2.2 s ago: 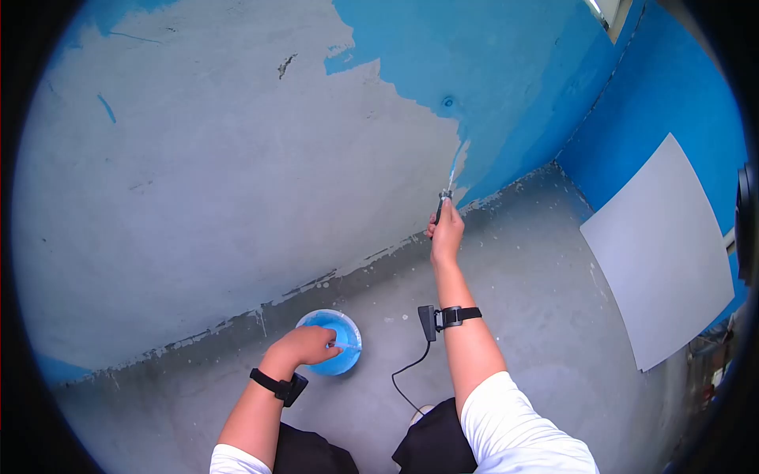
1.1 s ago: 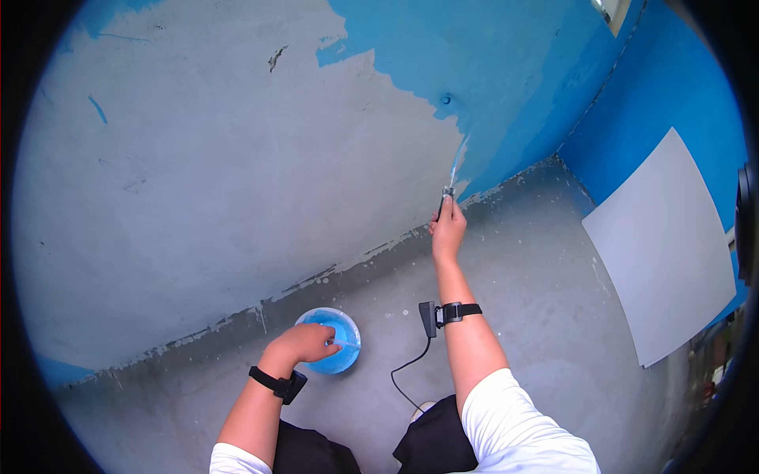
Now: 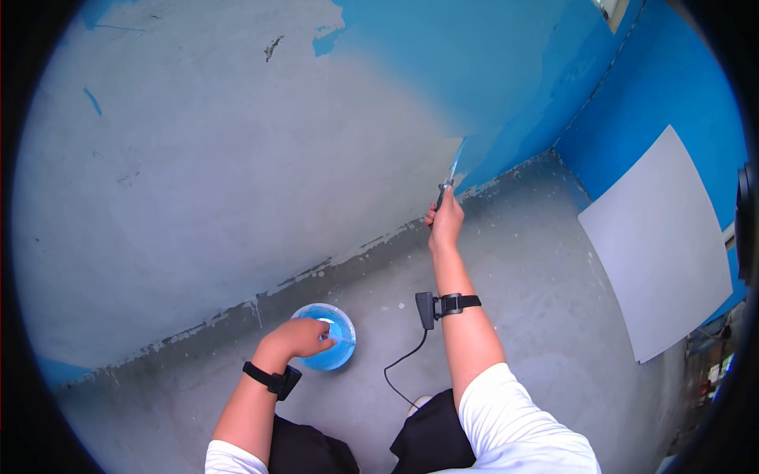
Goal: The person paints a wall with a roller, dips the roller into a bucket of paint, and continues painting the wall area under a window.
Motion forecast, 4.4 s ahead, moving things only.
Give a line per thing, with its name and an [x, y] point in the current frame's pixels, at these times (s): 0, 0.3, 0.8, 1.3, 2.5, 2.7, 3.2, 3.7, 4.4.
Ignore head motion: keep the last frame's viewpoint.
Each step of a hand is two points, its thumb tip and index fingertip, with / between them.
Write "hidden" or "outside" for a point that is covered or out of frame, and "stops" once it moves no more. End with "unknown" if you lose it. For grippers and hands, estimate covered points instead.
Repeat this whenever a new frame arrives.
small paint roller with black handle: [458, 156] [454, 166] [452, 166] [440, 184] [449, 176] [459, 165] [454, 173] stops
right hand: [452, 187]/[437, 191] [443, 204]/[431, 211] [444, 203]/[433, 211] [435, 218]/[425, 225] [440, 213]/[430, 222] [451, 195]/[438, 203] [449, 198]/[436, 199] [445, 215]/[436, 221] [446, 212]/[435, 215]

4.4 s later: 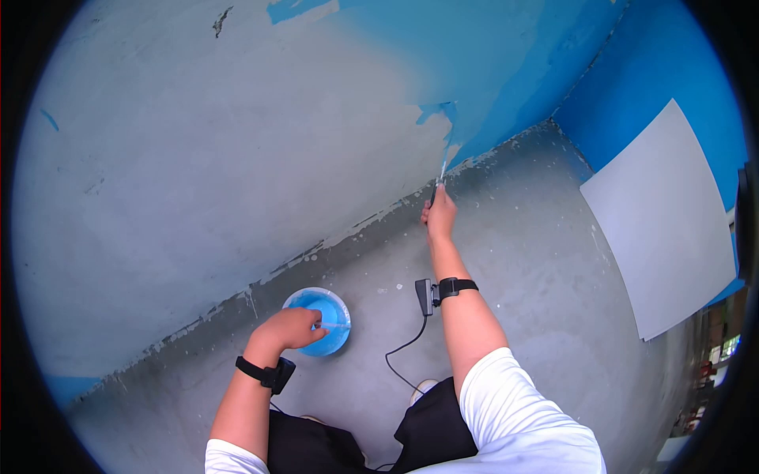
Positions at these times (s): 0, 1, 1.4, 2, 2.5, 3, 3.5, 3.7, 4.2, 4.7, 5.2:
small paint roller with black handle: [447, 149] [437, 159] [454, 148] [454, 153] [455, 149] [428, 171] [445, 167] [440, 176] [445, 165] [457, 162] [440, 171]
small bucket of blue paint: [317, 321] [316, 322] [317, 323] [318, 322] [319, 321] [321, 323] [328, 324] stops
right hand: [441, 187]/[429, 190] [434, 196]/[422, 203] [452, 174]/[439, 178] [451, 175]/[440, 183] [452, 173]/[438, 179] [423, 207]/[412, 212] [440, 192]/[430, 203] [432, 201]/[421, 214] [437, 192]/[424, 202] [448, 183]/[437, 193] [433, 201]/[424, 211]

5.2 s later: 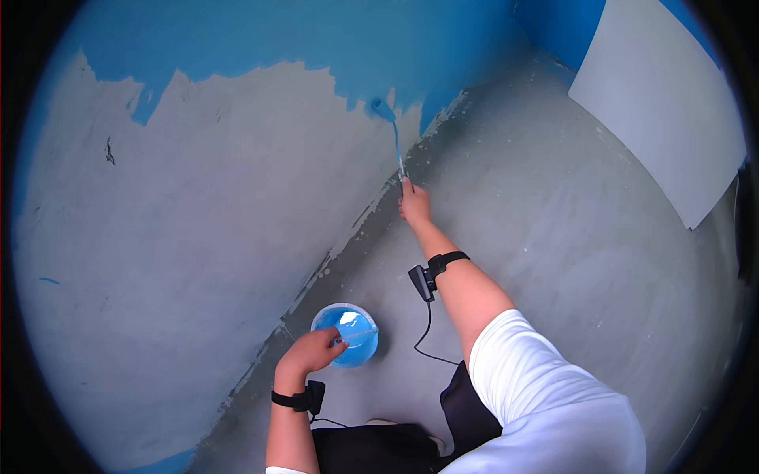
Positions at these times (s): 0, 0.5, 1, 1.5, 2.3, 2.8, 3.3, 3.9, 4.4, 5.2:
right hand: [403, 178]/[399, 191] [402, 179]/[400, 195] [409, 160]/[400, 172] [404, 168]/[396, 180] [407, 178]/[403, 192] [410, 180]/[404, 189] [403, 182]/[399, 187] [407, 165]/[403, 173] stops

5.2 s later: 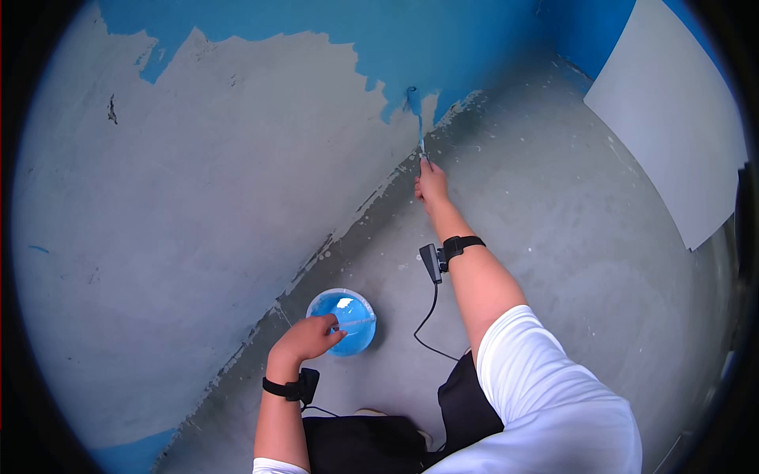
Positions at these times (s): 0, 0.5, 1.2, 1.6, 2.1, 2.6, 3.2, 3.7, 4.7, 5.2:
small paint roller with black handle: [421, 130] [423, 136] [428, 121] [415, 127] [412, 138] [407, 150] [407, 148] [408, 138] [396, 136] [399, 131]
small bucket of blue paint: [342, 322] [342, 322] [342, 320] [341, 321] [342, 320] [342, 321] [335, 322] [330, 325] [324, 329] [323, 330]
right hand: [422, 158]/[417, 164] [423, 167]/[421, 175] [427, 145]/[422, 155] [415, 159]/[410, 163] [416, 173]/[417, 177] [415, 188]/[416, 194] [422, 185]/[428, 185] [418, 178]/[426, 175] [408, 178]/[417, 173] [409, 176]/[419, 170]

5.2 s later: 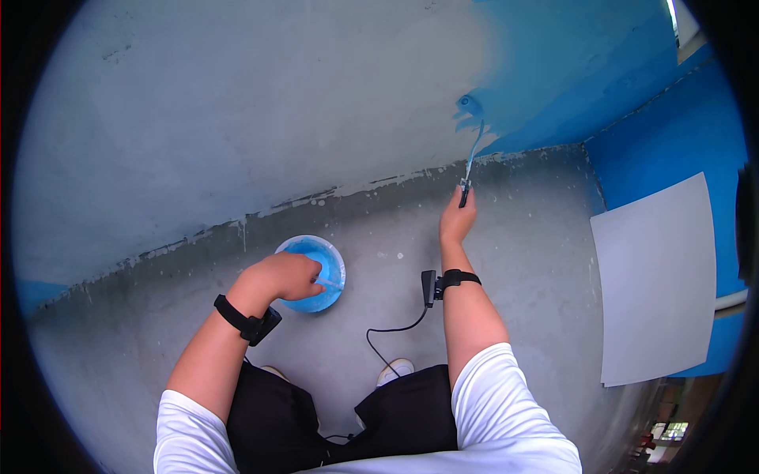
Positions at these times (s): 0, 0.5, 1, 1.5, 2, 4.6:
small paint roller with black handle: [474, 147] [482, 145] [491, 138] [495, 134] [505, 126] [498, 120]
right hand: [459, 186]/[466, 187] [466, 184]/[475, 185] [478, 176]/[486, 174] [476, 172]/[486, 169] [486, 160]/[495, 158] [483, 158]/[495, 153]

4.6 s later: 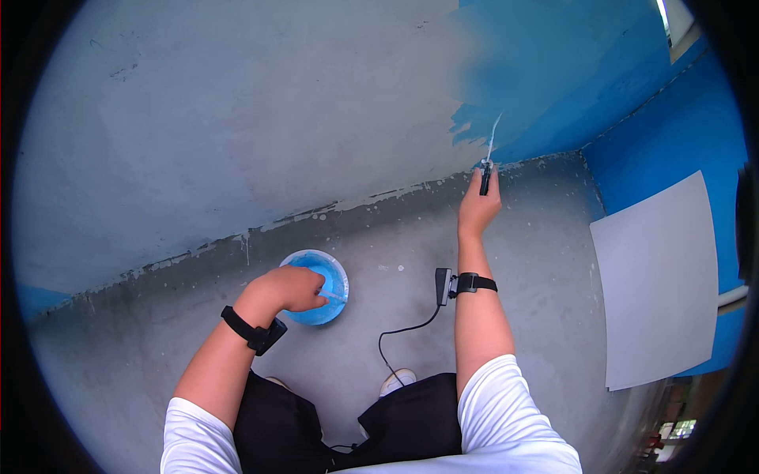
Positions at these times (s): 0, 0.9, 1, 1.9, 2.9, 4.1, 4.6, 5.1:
small paint roller with black handle: [493, 133] [476, 123] [475, 127] [500, 105] [443, 150] [362, 250] [337, 270] [323, 270]
right hand: [479, 170]/[491, 164] [466, 170]/[473, 162] [466, 174]/[473, 165] [487, 156]/[494, 148] [430, 189]/[425, 201] [391, 268]/[409, 270] [370, 278]/[382, 274] [346, 270]/[357, 269]

